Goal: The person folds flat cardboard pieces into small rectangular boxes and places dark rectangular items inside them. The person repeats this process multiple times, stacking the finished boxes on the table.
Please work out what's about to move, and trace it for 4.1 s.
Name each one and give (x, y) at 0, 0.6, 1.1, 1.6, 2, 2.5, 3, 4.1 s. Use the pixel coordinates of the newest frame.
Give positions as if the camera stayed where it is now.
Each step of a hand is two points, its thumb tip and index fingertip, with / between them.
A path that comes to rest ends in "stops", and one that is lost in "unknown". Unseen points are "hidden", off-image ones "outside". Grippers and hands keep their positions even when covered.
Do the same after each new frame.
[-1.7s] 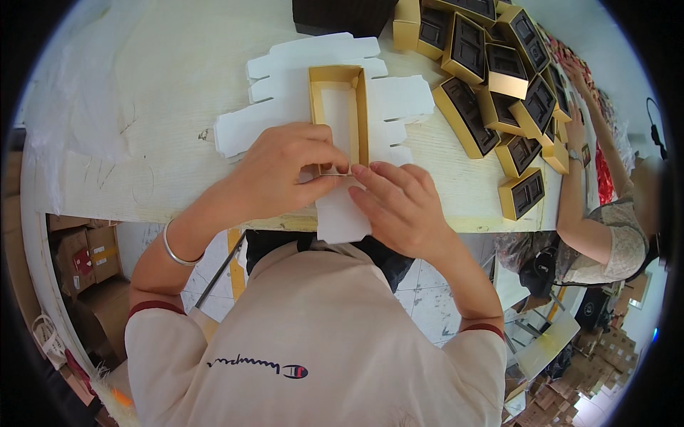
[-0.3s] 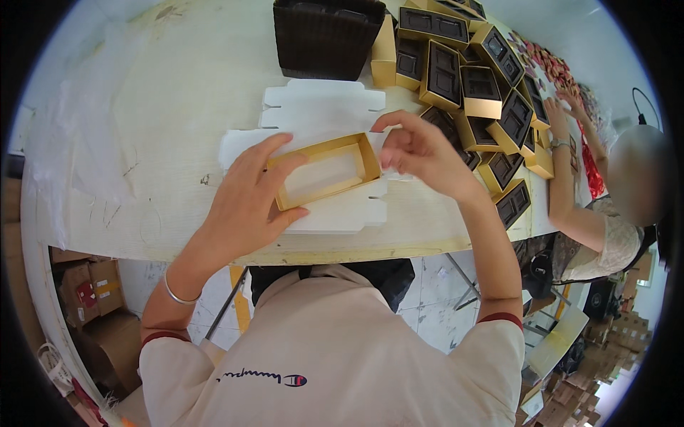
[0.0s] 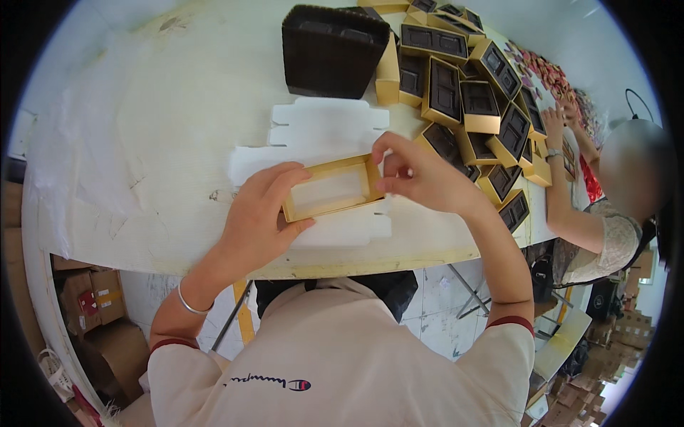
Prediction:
gold cardboard box: (332, 188) (334, 189) (328, 197) (330, 187) (352, 196) (354, 201) (357, 191) (365, 204)
dark plastic tray insert: (336, 26) (336, 14) (384, 196) (390, 191) (354, 192) (354, 199) (356, 189) (365, 201)
left hand: (307, 224)/(308, 172) (306, 222)/(303, 164) (323, 224)/(337, 163) (318, 222)/(334, 154) (316, 218)/(344, 159) (336, 230)/(363, 166) (330, 221)/(365, 175) (331, 232)/(347, 167)
right hand: (377, 176)/(380, 157) (383, 33)/(385, 24) (419, 168)/(420, 184) (428, 224)/(412, 189) (402, 228)/(388, 193) (394, 234)/(386, 206) (386, 227)/(382, 186) (393, 223)/(401, 190)

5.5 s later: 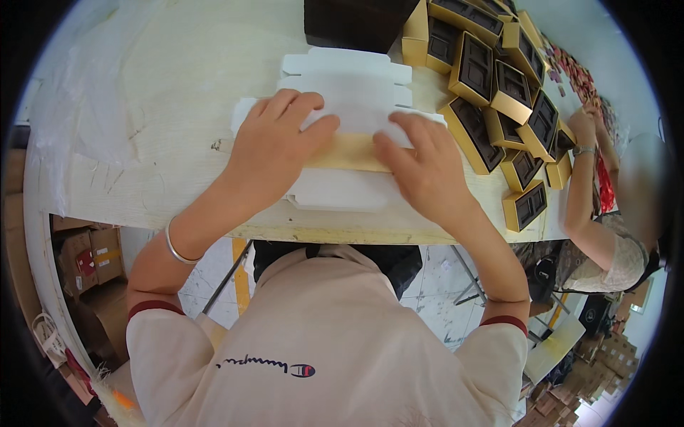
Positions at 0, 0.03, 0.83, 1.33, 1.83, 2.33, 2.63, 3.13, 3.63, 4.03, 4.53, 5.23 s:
white and gold cardboard box blank: (344, 137) (342, 135) (356, 66) (347, 160) (343, 138) (346, 133) (348, 125) (342, 135) (354, 143) (351, 131) (352, 127) (349, 112)
left hand: (317, 149)/(319, 135) (318, 148)/(320, 133) (337, 166)/(323, 115) (321, 124)/(339, 101) (325, 197)/(331, 168) (326, 174)/(338, 158) (326, 154)/(328, 134) (304, 121)/(339, 92) (319, 202)/(340, 172) (351, 189)/(356, 170) (345, 184)/(340, 179) (339, 177)/(341, 168)
right hand: (383, 157)/(382, 140) (381, 162)/(378, 146) (388, 125)/(401, 126) (416, 212)/(416, 190) (367, 158)/(375, 149) (384, 170)/(380, 161) (379, 151)/(375, 146) (375, 182)/(362, 167) (368, 190)/(375, 180) (364, 188)/(356, 148) (368, 219)/(354, 182) (366, 186)/(361, 172)

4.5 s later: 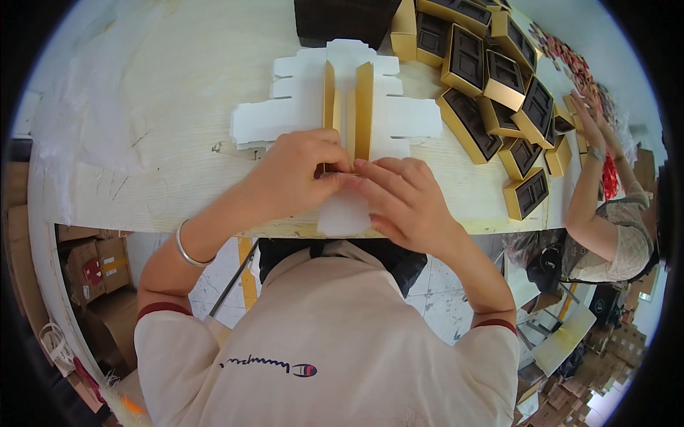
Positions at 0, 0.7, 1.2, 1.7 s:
white and gold cardboard box blank: (347, 123) (344, 108) (367, 103) (351, 133)
left hand: (343, 179)/(338, 174) (338, 172)/(338, 163) (310, 149)/(329, 117) (332, 192)/(341, 161)
right hand: (369, 213)/(351, 176) (365, 181)/(359, 167) (390, 143)/(388, 129) (405, 180)/(385, 163)

